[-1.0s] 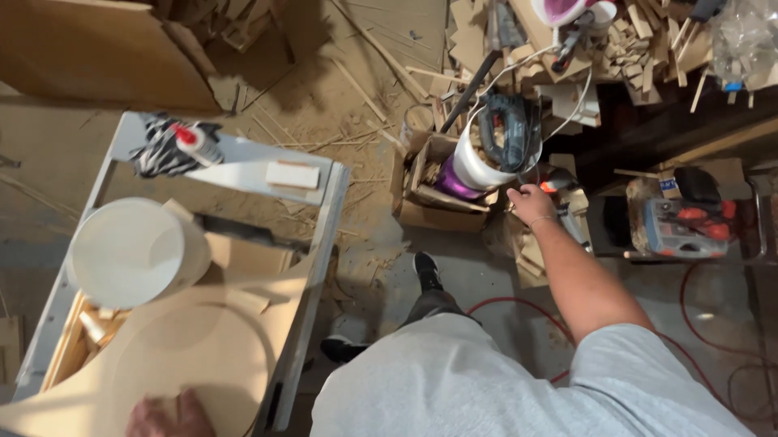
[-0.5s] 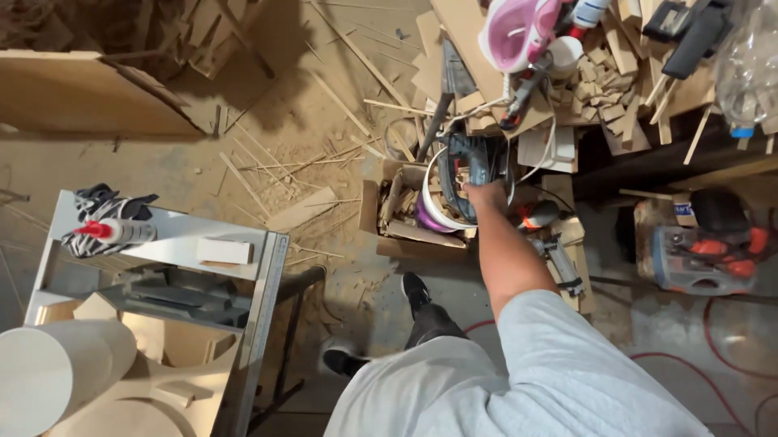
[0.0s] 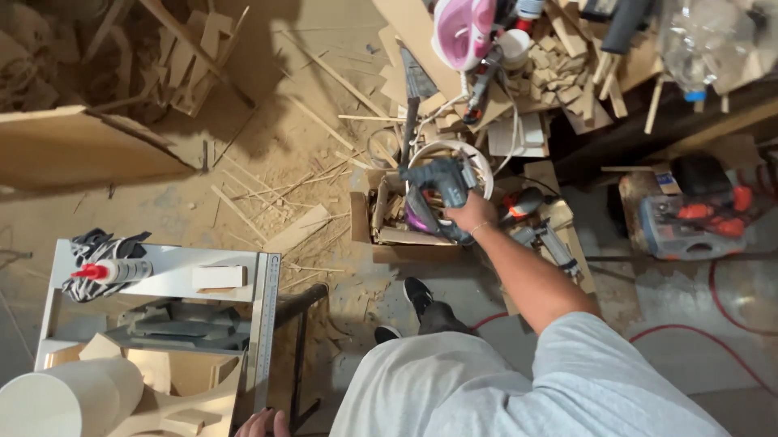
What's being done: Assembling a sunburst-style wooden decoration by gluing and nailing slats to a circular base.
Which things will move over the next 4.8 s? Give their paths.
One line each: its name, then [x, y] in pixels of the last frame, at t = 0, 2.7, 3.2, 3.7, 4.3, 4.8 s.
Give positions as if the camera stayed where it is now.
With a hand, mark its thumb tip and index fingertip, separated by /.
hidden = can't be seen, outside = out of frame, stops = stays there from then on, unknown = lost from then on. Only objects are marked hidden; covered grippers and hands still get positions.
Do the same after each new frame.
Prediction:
dark blue jigsaw: [438, 186] outside outside hidden hidden hidden
white bucket of wood slats: [457, 172] [457, 172] [457, 172] [457, 172] [450, 191] [380, 245]
right hand: [445, 213]/[462, 205] outside outside outside [506, 283]/[502, 273] [478, 249]/[478, 245]

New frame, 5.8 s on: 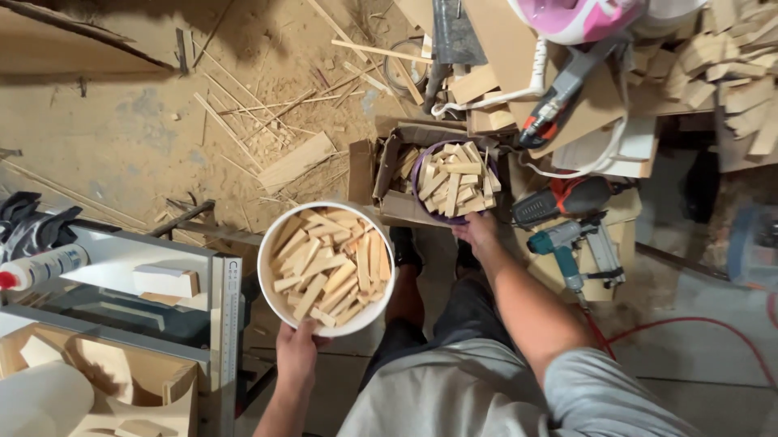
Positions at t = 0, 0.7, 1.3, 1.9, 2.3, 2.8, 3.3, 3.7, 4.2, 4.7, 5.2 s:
white bucket of wood slats: [327, 268] [456, 178] [447, 169] [446, 185] stops
purple bucket of wood slats: [456, 181] [573, 297] [508, 222] [479, 189] [479, 190] [482, 196] [496, 209] [493, 207] [455, 228] [327, 386] outside
left hand: [313, 319]/[313, 299] [420, 218]/[420, 212] [424, 208]/[412, 201] [391, 246]/[387, 244] [362, 280]/[358, 275] [393, 270]/[388, 264] [469, 238]/[443, 217] [466, 236]/[441, 213] [428, 256]/[405, 233] [338, 393]/[318, 380] outside
right hand: [468, 217]/[470, 213] [590, 339]/[585, 330] [532, 250]/[529, 236] [513, 220]/[517, 212] [513, 221]/[518, 213] [509, 225]/[514, 214] [512, 233]/[519, 224] [511, 229]/[518, 222] [498, 238]/[512, 230] [477, 329]/[466, 304] [354, 403]/[340, 375]

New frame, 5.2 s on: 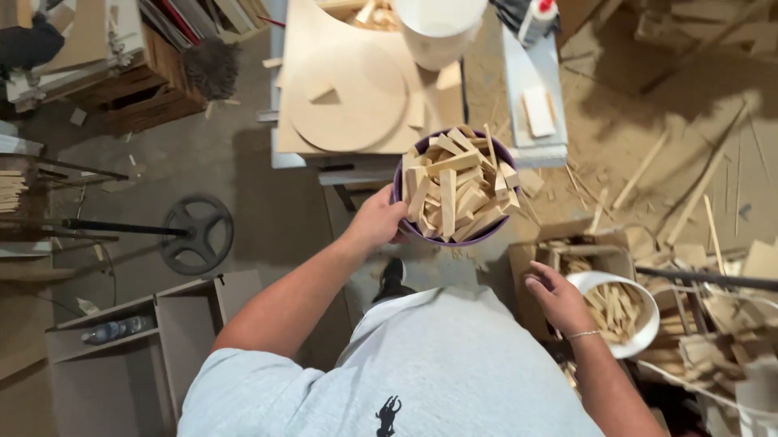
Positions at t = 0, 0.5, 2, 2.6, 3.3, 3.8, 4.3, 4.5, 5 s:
purple bucket of wood slats: [456, 187] [297, 71] [279, 43] [293, 40] [330, 48] [321, 46] [349, 77] [365, 86] [349, 72]
small wooden wedge: [325, 96] hidden [429, 84] hidden hidden hidden hidden hidden hidden
left hand: [406, 210]/[411, 194] [254, 110]/[251, 91] [223, 41]/[239, 27] [240, 40]/[254, 32] [271, 48]/[288, 46] [263, 60]/[272, 38] [255, 99]/[264, 67] [248, 109]/[255, 65] [256, 74]/[251, 29]
right hand: [527, 282]/[531, 264] [403, 204]/[405, 188] [431, 88]/[437, 85] [390, 89]/[406, 70] [393, 64]/[386, 60] [374, 83]/[383, 69] [389, 88]/[394, 77] [407, 99]/[406, 87] [382, 97]/[393, 87]

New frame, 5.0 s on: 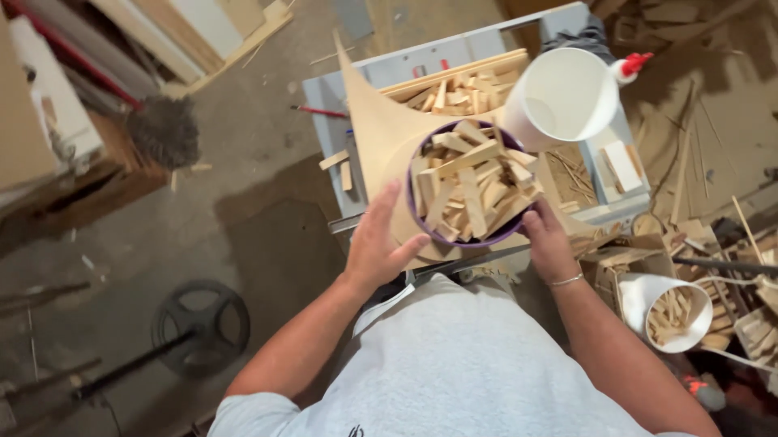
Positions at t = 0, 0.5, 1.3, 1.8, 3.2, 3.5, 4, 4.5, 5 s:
purple bucket of wood slats: [473, 183] [478, 191] [479, 190] [471, 188] [459, 203] [462, 199] [431, 204] [451, 179] [468, 174]
left hand: [431, 239]/[399, 181] [504, 196]/[511, 115] [481, 178]/[486, 173] [461, 153]/[463, 145] [457, 153]/[471, 151] [453, 159]/[461, 110] [402, 199]/[410, 194] [398, 173]/[405, 179] [381, 171]/[379, 173]
right hand: [529, 211]/[527, 192] [489, 187]/[529, 144] [495, 208]/[512, 179] [493, 215]/[505, 184] [501, 223]/[522, 185] [527, 216]/[533, 185] [491, 226]/[475, 218] [513, 186]/[494, 197] [483, 215]/[478, 214]

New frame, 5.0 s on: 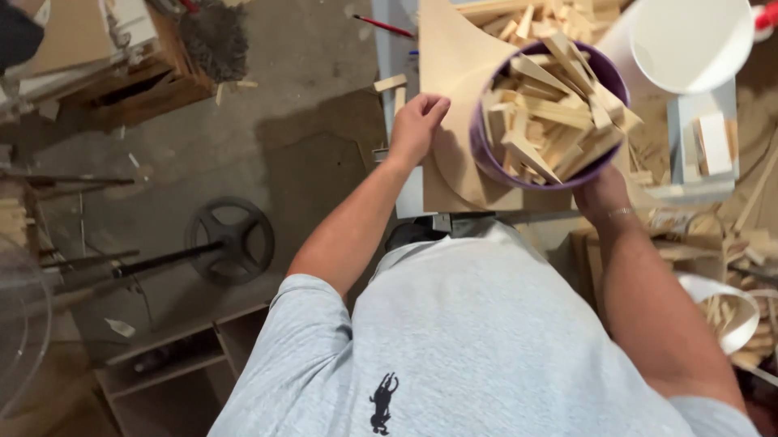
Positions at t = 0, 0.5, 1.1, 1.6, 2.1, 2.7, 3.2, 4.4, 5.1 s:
red pencil: [384, 25] [384, 25] [408, 30] [402, 94] hidden hidden [468, 173] stops
short pale wooden slat: [609, 149] [609, 149] [609, 149] [609, 149] [609, 149] [609, 149] [609, 149] [567, 186] [575, 188]
short pale wooden slat: hidden hidden hidden hidden [622, 163] [556, 196] [572, 193] [567, 195] [575, 196]
left hand: [451, 100]/[447, 103] [401, 59]/[394, 53] [394, 28]/[397, 28] [399, 101]/[399, 96] [463, 143]/[458, 139] [482, 184]/[479, 175] [551, 202]/[555, 186] [542, 199]/[554, 198] [549, 195]/[568, 192]
right hand: [556, 166]/[548, 165] [557, 170]/[558, 157] [532, 195]/[530, 197] [579, 181]/[585, 176] [613, 178]/[615, 184] [567, 201]/[568, 193] [571, 192]/[579, 181] [570, 186]/[582, 181] [575, 209]/[575, 180]

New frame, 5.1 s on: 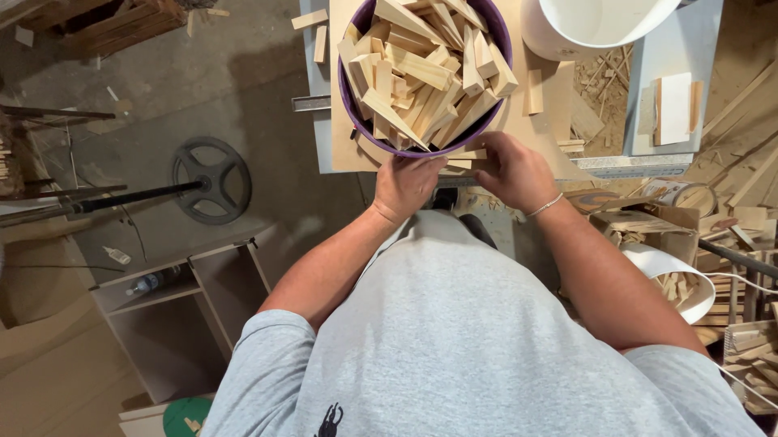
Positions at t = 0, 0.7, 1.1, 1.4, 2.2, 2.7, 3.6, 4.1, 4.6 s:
short pale wooden slat: [534, 92] [534, 92] [534, 92] [534, 92] [534, 92] [523, 100] [472, 145] [472, 150] [470, 153]
left hand: [430, 161]/[451, 159] [438, 153]/[455, 144] [441, 154]/[453, 144] [430, 187]/[428, 178] [446, 205]/[454, 173] [450, 206]/[454, 177] [451, 204]/[452, 179] [447, 206]/[451, 179] [446, 207]/[455, 171]
right hand: [473, 176]/[478, 144] [466, 176]/[468, 142] [466, 170]/[464, 147] [465, 168]/[463, 147] [460, 170]/[462, 146] [520, 116]/[530, 111] [476, 153]/[466, 142] [477, 154]/[463, 143] [469, 169]/[462, 144]

